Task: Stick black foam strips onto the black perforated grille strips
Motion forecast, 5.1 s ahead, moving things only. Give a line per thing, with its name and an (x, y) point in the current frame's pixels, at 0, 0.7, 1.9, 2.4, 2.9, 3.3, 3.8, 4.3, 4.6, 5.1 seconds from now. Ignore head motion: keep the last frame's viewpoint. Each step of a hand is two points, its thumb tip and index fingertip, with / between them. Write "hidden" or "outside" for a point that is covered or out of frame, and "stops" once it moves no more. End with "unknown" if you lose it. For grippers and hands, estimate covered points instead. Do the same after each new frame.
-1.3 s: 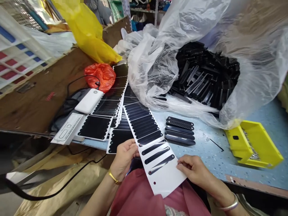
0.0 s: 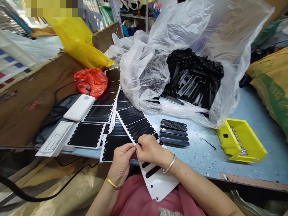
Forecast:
black foam strip: hidden (145, 141) (179, 128) (183, 121) (175, 125) stops
left hand: (139, 147)/(140, 146) (138, 146)/(138, 148) (169, 121)/(165, 125) (168, 117)/(167, 121) (161, 125)/(163, 125) (162, 125)/(163, 125) (162, 126)/(164, 124) (161, 122)/(162, 124) stops
right hand: (139, 146)/(139, 148) (135, 150)/(140, 147) (195, 133)/(193, 131) (196, 124)/(198, 123) (189, 125)/(191, 124) (184, 125)/(186, 124) stops

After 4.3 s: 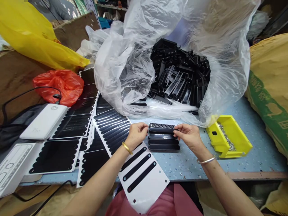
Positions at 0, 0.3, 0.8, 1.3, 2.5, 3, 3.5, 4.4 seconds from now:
right hand: (172, 131)/(174, 130) (172, 130)/(174, 130) (172, 130)/(174, 129) (175, 130)/(175, 130) (176, 129)/(175, 131) (175, 129)/(176, 130) (174, 130)/(179, 126) (175, 130)/(178, 128)

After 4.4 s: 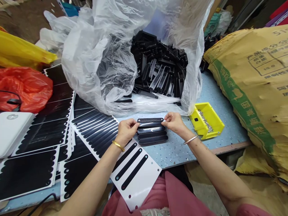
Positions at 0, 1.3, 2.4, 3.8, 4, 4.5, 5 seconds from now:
white backing sheet of black foam strips: (116, 151) (116, 151) (116, 151) (123, 156) (123, 155) (117, 155) (120, 155)
left hand: (140, 123)/(138, 126) (140, 123)/(138, 126) (143, 137)/(147, 127) (105, 169)/(108, 171) (106, 168)/(108, 171) (110, 172)/(113, 180) (113, 169)/(115, 181)
right hand: (162, 123)/(164, 120) (162, 122)/(165, 125) (160, 124)/(161, 129) (137, 171)/(134, 161) (130, 171)/(131, 165) (110, 173)/(120, 168) (121, 167)/(122, 175)

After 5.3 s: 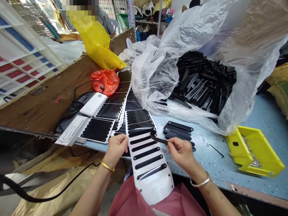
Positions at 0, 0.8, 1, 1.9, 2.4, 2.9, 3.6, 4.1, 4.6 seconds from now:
white backing sheet of black foam strips: (144, 144) (144, 137) stops
black foam strip: (160, 140) (186, 129) (186, 129) (188, 132) (190, 133) (187, 124) (180, 124) stops
left hand: (131, 138)/(129, 145) (173, 119)/(172, 130) (175, 119)/(173, 128) (178, 131)/(174, 130) (180, 133)/(177, 131) (165, 120)/(167, 119) (167, 123)/(170, 121) (167, 123)/(169, 121) (167, 120)/(169, 123)
right hand: (169, 142)/(167, 147) (205, 137)/(198, 134) (205, 141)/(196, 135) (207, 137)/(200, 133) (206, 131)/(201, 132) (203, 128)/(204, 131) (192, 126)/(195, 129) stops

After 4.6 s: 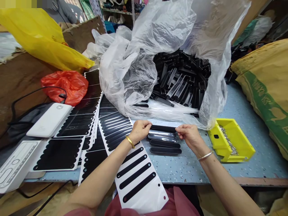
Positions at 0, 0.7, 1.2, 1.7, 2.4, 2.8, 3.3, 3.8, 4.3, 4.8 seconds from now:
left hand: (150, 125)/(153, 127) (153, 126)/(154, 126) (152, 125)/(155, 127) (153, 125)/(154, 127) (156, 126)/(154, 126) (158, 124)/(152, 127) stops

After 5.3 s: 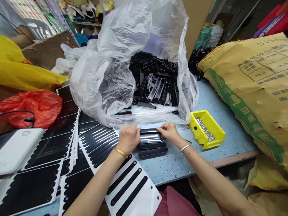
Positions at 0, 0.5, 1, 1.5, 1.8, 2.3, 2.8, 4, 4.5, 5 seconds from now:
bunch of black perforated grille strips: (151, 143) (151, 143) (151, 144) (151, 143) (152, 144) (151, 142) (152, 143) (150, 134) (152, 134) (153, 133)
left hand: (142, 129)/(141, 130) (142, 139)/(143, 130) (141, 134)/(143, 128) (143, 160)/(142, 129) (138, 161)/(138, 128) (143, 155)/(146, 132) (144, 154)/(145, 130) (147, 123)/(141, 133) (148, 134)/(140, 130) (140, 121)/(142, 118)
right hand: (156, 127)/(159, 132) (158, 128)/(159, 134) (159, 127)/(157, 135) (159, 146)/(161, 128) (165, 159)/(164, 131) (164, 153)/(162, 126) (163, 147)/(160, 129) (154, 121)/(161, 125) (154, 132)/(156, 129) (172, 125)/(166, 125)

